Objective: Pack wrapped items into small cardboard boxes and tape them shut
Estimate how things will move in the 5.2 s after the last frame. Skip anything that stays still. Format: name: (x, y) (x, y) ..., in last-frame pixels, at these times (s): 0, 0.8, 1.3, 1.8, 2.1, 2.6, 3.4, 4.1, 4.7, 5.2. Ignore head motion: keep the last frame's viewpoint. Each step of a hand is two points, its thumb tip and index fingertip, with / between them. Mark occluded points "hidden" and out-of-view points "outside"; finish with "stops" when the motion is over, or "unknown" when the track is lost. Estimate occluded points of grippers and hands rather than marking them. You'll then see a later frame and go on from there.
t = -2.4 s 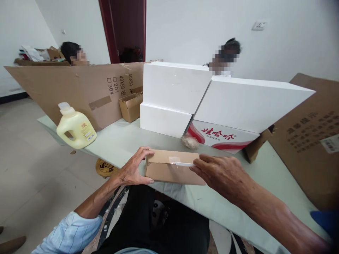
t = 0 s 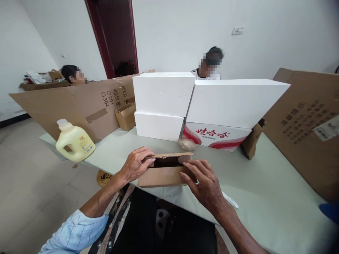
small brown cardboard box: (165, 171) (164, 169) (168, 169) (164, 171) (164, 172) (164, 172) (166, 173) (171, 177) (171, 179) (177, 185)
left hand: (153, 157)/(156, 159) (159, 163)/(164, 161) (167, 164)/(168, 165) (158, 157)/(161, 159) (158, 158)/(160, 163) (158, 159)/(159, 164) (158, 162)/(159, 168) (157, 168)/(159, 173) (167, 176)/(166, 174) (176, 180)/(175, 183)
right hand: (183, 172)/(181, 165) (170, 164)/(166, 166) (172, 164)/(169, 166) (170, 156)/(168, 157) (165, 158)/(167, 162) (165, 158)/(167, 165) (165, 158)/(168, 167) (186, 172)/(188, 177) (180, 186)/(179, 179) (180, 186)/(186, 174)

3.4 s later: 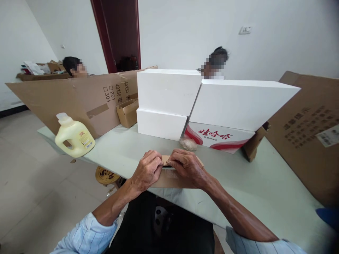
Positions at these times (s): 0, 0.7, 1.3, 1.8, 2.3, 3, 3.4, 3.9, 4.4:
small brown cardboard box: (169, 174) (175, 177) (175, 180) (181, 186) (178, 190) (173, 190) (174, 190) (178, 184) (177, 186)
left hand: (161, 161)/(163, 168) (161, 168)/(163, 173) (171, 176)/(169, 174) (179, 181)/(179, 184) (178, 180)/(177, 186) (174, 160)/(168, 164) (173, 143)/(169, 145) (190, 141)/(189, 144) (186, 154)/(188, 149)
right hand: (169, 158)/(172, 166) (191, 173)/(193, 178) (183, 187)/(183, 180) (184, 187)/(191, 175) (184, 190)/(189, 178) (185, 193)/(188, 183) (188, 196)/(189, 184) (191, 196)/(194, 181) (191, 192)/(193, 178)

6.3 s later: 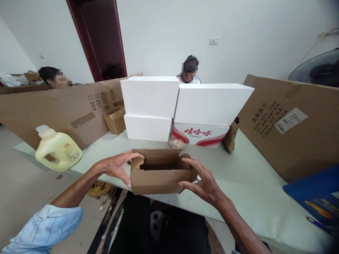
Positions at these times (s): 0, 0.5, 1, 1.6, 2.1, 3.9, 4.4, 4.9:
small brown cardboard box: (160, 173) (161, 172) (158, 173) (149, 177) (139, 174) (114, 128) stops
flattened brown cardboard box: (231, 136) (231, 136) (231, 136) (231, 136) (231, 136) (239, 137) (241, 137) (244, 135)
left hand: (131, 189)/(145, 159) (135, 186)/(131, 154) (136, 183)/(128, 155) (133, 183)/(130, 155) (127, 170)/(128, 167) unknown
right hand: (178, 180)/(180, 160) (187, 171)/(191, 160) (182, 174)/(197, 155) (175, 189)/(180, 166) (179, 185)/(187, 161) (236, 147)/(241, 147) (238, 150)/(242, 149) (241, 153)/(246, 153)

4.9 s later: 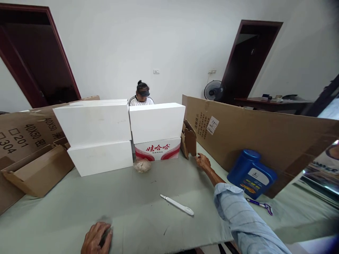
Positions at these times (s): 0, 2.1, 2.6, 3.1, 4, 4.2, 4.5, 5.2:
small brown cardboard box: (42, 173) (39, 165) (36, 178) (52, 214) (127, 237) (126, 239) (122, 243) (114, 253)
white utility knife: (178, 205) hidden hidden (168, 195) (173, 219) (173, 219) hidden hidden
left hand: (110, 230)/(110, 227) (35, 171)/(26, 161) (22, 183)/(19, 185) (16, 241)/(21, 244) outside/(85, 218) outside/(80, 232) outside/(68, 236) outside

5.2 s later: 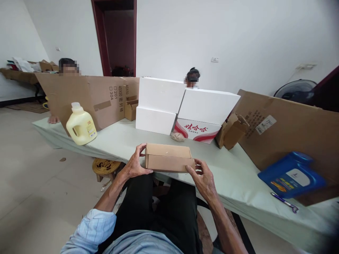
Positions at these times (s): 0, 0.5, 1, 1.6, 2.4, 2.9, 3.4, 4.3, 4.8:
small brown cardboard box: (168, 158) (166, 160) (166, 161) (167, 159) (166, 159) (165, 160) (167, 159) (166, 159) (161, 157)
white utility knife: hidden hidden (198, 164) (207, 158) (181, 165) (181, 165) (191, 159) (208, 173) (208, 173)
left hand: (152, 171)/(146, 144) (150, 174)/(144, 149) (149, 175)/(143, 153) (151, 174)/(151, 154) (151, 174)/(151, 155) (150, 174)/(151, 155) (148, 173)/(150, 153) (147, 173)/(147, 157) (147, 165)/(149, 148)
right hand: (187, 164)/(191, 160) (184, 160)/(186, 158) (196, 159)/(197, 162) (205, 158)/(202, 162) (186, 169)/(181, 165) (187, 168)/(183, 165) (191, 158)/(197, 165) (198, 158)/(194, 156) (175, 154)/(172, 155)

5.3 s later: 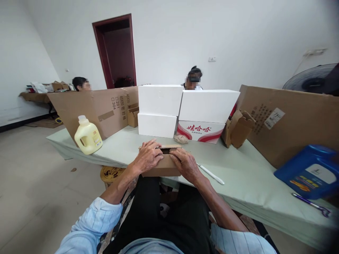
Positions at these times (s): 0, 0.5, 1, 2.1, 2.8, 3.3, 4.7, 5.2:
small brown cardboard box: (164, 161) (165, 162) (165, 162) (166, 162) (165, 162) (163, 165) (163, 191) (163, 191)
left hand: (162, 156)/(163, 158) (160, 154)/(163, 157) (162, 155)/(162, 158) (162, 156)/(161, 160) (160, 162)/(160, 167) (157, 167)/(156, 172) (161, 183)/(159, 183) (160, 183)/(159, 184)
right hand: (171, 155)/(168, 156) (171, 155)/(168, 157) (171, 156)/(168, 157) (171, 156)/(168, 157) (171, 158)/(168, 159) (171, 162)/(168, 161) (176, 173)/(178, 186) (176, 174)/(178, 186)

